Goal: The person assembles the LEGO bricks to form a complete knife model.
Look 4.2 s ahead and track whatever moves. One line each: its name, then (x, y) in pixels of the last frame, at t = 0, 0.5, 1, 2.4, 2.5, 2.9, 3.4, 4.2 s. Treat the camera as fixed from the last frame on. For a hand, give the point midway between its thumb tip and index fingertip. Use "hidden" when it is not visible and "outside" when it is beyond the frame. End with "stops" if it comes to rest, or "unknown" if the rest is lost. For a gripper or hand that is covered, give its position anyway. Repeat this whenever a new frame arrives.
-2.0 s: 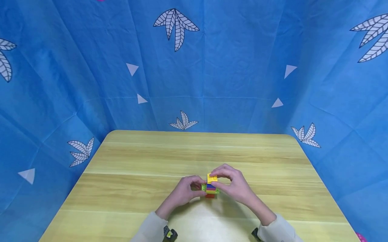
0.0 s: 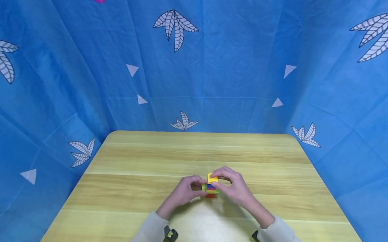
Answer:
right hand: (212, 180) (211, 181) (211, 182) (211, 182) (211, 182) (211, 181) (214, 180) (217, 188)

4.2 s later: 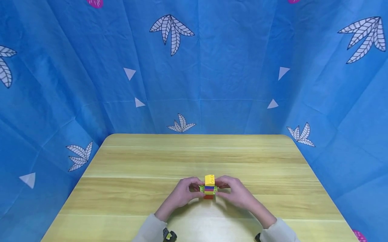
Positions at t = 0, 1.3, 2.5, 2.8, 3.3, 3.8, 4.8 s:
multicolored LEGO knife model: (209, 192) (209, 183) (207, 171) stops
yellow sloped LEGO brick: (210, 180) (210, 166) (207, 155) stops
left hand: (206, 190) (207, 181) (206, 166) stops
right hand: (215, 188) (214, 180) (211, 169) stops

